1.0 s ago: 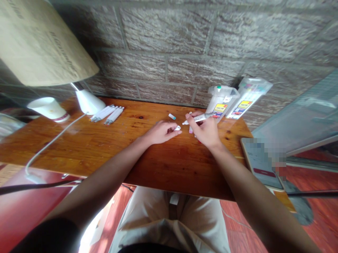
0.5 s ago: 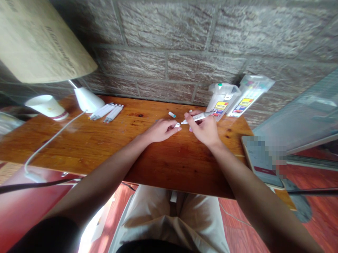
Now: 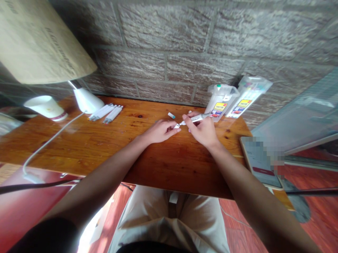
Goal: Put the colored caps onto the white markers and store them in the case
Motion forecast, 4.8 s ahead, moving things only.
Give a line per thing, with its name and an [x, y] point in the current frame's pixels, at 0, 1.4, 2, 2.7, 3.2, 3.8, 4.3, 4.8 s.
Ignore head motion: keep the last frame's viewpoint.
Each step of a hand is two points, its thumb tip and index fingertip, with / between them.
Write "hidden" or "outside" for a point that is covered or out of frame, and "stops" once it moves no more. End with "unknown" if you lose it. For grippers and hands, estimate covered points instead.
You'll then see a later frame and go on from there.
white dual-tip marker: [194, 119] [194, 119] [202, 116] [204, 115] [203, 115] [201, 116] [199, 116] [198, 118]
right hand: [183, 116]/[185, 122] [183, 115]/[185, 122] [191, 109]/[191, 123] [193, 109]/[193, 123] unknown

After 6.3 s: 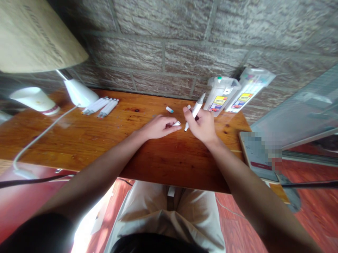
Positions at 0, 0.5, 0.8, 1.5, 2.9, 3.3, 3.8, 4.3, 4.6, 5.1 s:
white dual-tip marker: [194, 112] [193, 113] [192, 113] [190, 115] [188, 117] [188, 115] [187, 117] [187, 116] [185, 118] [182, 120]
right hand: [183, 108]/[188, 123] [183, 109]/[188, 123] [182, 109]/[189, 124] [179, 112]/[188, 125] [174, 115]/[186, 126] [175, 115]/[185, 126] [174, 115]/[185, 126] [174, 115]/[184, 127] [172, 118]/[181, 128] [170, 120]/[180, 130]

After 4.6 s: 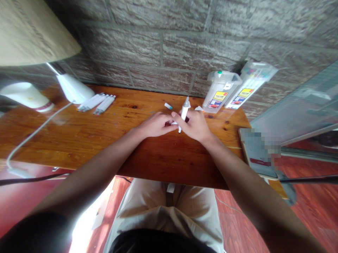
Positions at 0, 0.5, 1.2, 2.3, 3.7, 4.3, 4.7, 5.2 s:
white dual-tip marker: [184, 115] [181, 117] [181, 117] [182, 116] [197, 107] [197, 104] [187, 112] [190, 109]
white marker cap: [174, 123] [172, 124] [172, 125] [172, 123] [176, 116] [175, 113] [173, 115] [175, 112]
left hand: [177, 127]/[169, 130] [175, 127]/[169, 129] [175, 127]/[169, 129] [176, 127]/[169, 129] [183, 120]/[173, 127] [182, 115]/[174, 123] stops
right hand: [171, 114]/[180, 125] [169, 117]/[179, 127] [169, 117]/[179, 127] [170, 117]/[180, 127] [186, 103]/[187, 99] [187, 102]/[186, 100] [177, 113]/[180, 107] [182, 107]/[183, 105]

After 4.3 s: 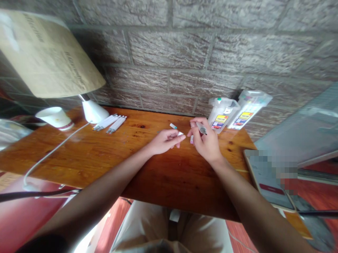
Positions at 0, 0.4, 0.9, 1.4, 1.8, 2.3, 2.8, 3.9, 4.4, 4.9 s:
white dual-tip marker: [201, 127] [192, 134] [195, 131] [203, 124] [208, 121] [204, 123] [202, 123] [199, 124] stops
white marker cap: [181, 134] [179, 136] [181, 134] [182, 140] [181, 140] [180, 143] [181, 139] stops
left hand: [188, 137]/[180, 143] [186, 137]/[180, 142] [187, 138]/[178, 144] [186, 145]/[177, 146] [185, 144]/[181, 143] [185, 149]/[181, 145] stops
right hand: [192, 125]/[191, 123] [182, 135]/[186, 129] [187, 130]/[188, 127] [192, 124]/[190, 126] [199, 120]/[194, 128] [193, 123]/[193, 132] [193, 124]/[191, 132] [189, 126]/[188, 130] stops

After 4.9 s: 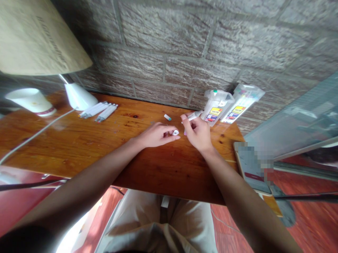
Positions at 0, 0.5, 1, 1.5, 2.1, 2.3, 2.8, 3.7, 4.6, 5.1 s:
white dual-tip marker: [192, 117] [191, 117] [190, 118] [187, 120] [183, 121] [183, 122] stops
right hand: [183, 117]/[182, 124] [182, 117]/[182, 123] [180, 118]/[185, 129] [178, 120]/[180, 128] [175, 122]/[177, 128] [174, 123]/[176, 130] [172, 126]/[175, 132] [173, 125]/[176, 132] [174, 124]/[175, 128] [175, 125]/[174, 127]

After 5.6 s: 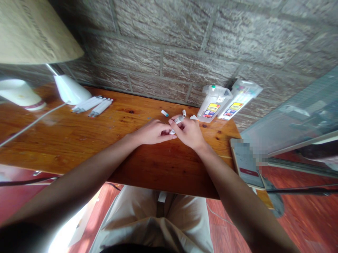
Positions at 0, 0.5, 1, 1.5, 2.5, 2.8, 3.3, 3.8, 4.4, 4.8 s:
white dual-tip marker: [177, 121] [177, 121] [176, 121] [177, 122] [177, 121] [176, 122] [186, 118] [195, 109] [192, 114] [189, 115]
left hand: [175, 136]/[167, 138] [175, 137]/[166, 138] [174, 137]/[165, 139] [174, 137]/[165, 139] [174, 137]/[167, 139] [174, 138]/[167, 140] [176, 137]/[165, 138] [177, 135]/[164, 135] [176, 133]/[170, 133] [175, 132]/[173, 130]
right hand: [170, 121]/[171, 125] [170, 122]/[169, 125] [169, 123]/[169, 126] [169, 123]/[169, 127] [169, 123]/[169, 128] [169, 123]/[169, 128] [176, 116]/[175, 115] [184, 109]/[181, 116] [182, 111]/[179, 110] [180, 112]/[177, 112]

